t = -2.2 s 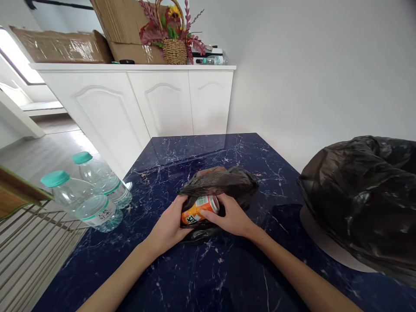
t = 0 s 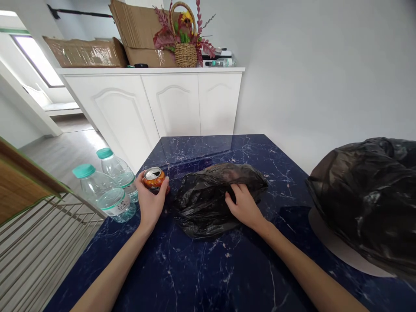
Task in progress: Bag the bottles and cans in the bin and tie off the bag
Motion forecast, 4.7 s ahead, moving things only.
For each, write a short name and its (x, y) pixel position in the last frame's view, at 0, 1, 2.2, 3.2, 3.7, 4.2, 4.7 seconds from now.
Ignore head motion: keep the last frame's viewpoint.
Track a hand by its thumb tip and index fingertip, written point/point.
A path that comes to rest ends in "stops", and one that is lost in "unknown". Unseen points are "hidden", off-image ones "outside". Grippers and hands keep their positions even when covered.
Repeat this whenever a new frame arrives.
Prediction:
orange soda can: hidden hidden (210, 192) (203, 197) (197, 190) (167, 176) (158, 198)
black plastic bag: (214, 199) (214, 199) (210, 209) (210, 216) (210, 216) (217, 203) (218, 202)
left hand: (168, 179)/(147, 171) (179, 186)/(172, 178) (176, 191)/(182, 193) (204, 210)/(194, 185) (201, 202)/(192, 186) (164, 180)/(171, 174) (176, 199)/(161, 193)
right hand: (226, 193)/(222, 182) (229, 193)/(224, 178) (222, 202)/(219, 180) (223, 189)/(221, 180) (227, 184)/(224, 180) (239, 178)/(240, 175) (238, 180)/(240, 174)

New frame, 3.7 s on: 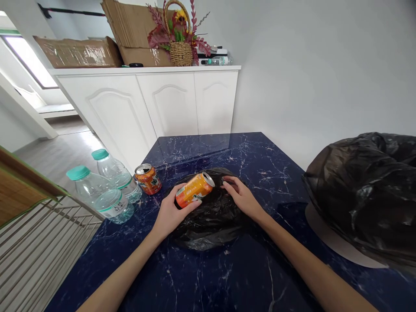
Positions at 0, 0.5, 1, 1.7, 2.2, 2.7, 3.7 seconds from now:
orange soda can: (194, 190) (164, 176) (155, 196) (143, 210) (135, 198) stops
black plastic bag: (208, 215) (215, 202) (216, 201) (214, 201) (211, 203) stops
left hand: (199, 201)/(189, 185) (161, 181)/(168, 174) (173, 199)/(158, 193) (161, 219)/(138, 208) (166, 235)/(157, 216) (159, 216)/(153, 207) (165, 212)/(163, 208)
right hand: (225, 183)/(222, 179) (236, 177)/(238, 174) (235, 178)/(237, 172) (231, 182)/(232, 175) (229, 184)/(229, 177) (228, 184)/(229, 177) (231, 186)/(226, 178)

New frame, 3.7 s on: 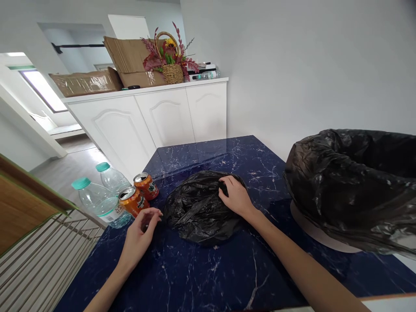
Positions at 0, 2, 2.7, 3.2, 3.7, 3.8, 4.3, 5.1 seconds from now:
black plastic bag: (203, 208) (210, 223) (206, 217) (216, 219) (219, 224) (221, 223) (221, 224) (222, 216)
left hand: (160, 214)/(159, 212) (195, 182)/(193, 188) (175, 178)/(176, 184) (184, 181)/(183, 185) (188, 186)/(183, 183) (186, 184)/(181, 183) (182, 187)/(178, 180) (202, 218)/(202, 192)

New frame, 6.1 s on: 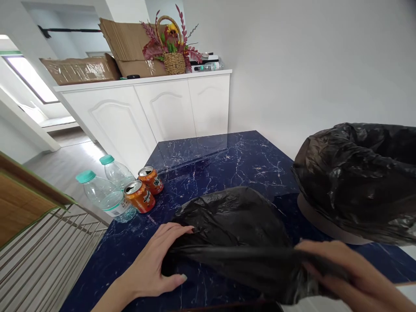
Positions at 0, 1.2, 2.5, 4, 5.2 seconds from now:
black plastic bag: (237, 236) (219, 220) (230, 227) (236, 225) (238, 227)
left hand: (187, 267)/(193, 232) (188, 248)/(197, 221) (204, 261)/(207, 232) (211, 239)/(213, 230) (219, 214)/(229, 202)

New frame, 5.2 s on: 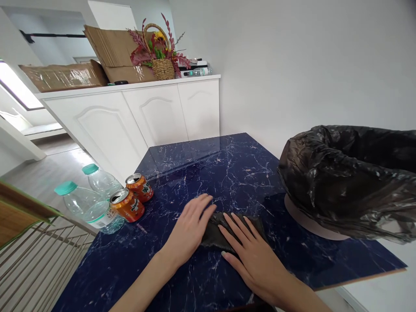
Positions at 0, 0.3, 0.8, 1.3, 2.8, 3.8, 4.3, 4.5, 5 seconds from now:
black plastic bag: (228, 232) (227, 229) (223, 229) (216, 230) (255, 174) (257, 177) stops
left hand: (208, 220)/(218, 207) (228, 240)/(234, 213) (218, 234)/(226, 211) (207, 221)/(215, 206) (196, 209)/(196, 202) (199, 214)/(201, 207) (201, 217)/(205, 210) (203, 218)/(208, 209) (204, 218)/(208, 202)
right hand: (225, 254)/(217, 227) (228, 250)/(217, 226) (228, 248)/(217, 226) (229, 263)/(219, 233) (258, 174)/(266, 169) (253, 180)/(274, 178) (235, 224)/(241, 203) (237, 228)/(240, 206) unknown

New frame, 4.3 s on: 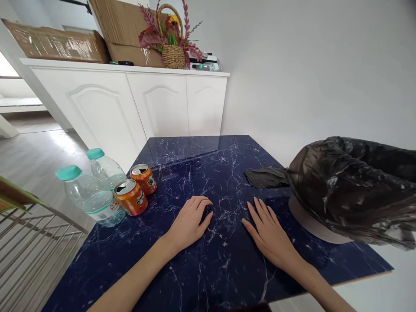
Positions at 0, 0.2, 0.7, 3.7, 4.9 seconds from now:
bin with black liner: (354, 191) (354, 191) (354, 191) (314, 195) (256, 197)
left hand: (212, 213)/(215, 206) (213, 215)/(217, 206) (214, 215)/(218, 199) (206, 218)/(207, 205) (194, 253)/(197, 228)

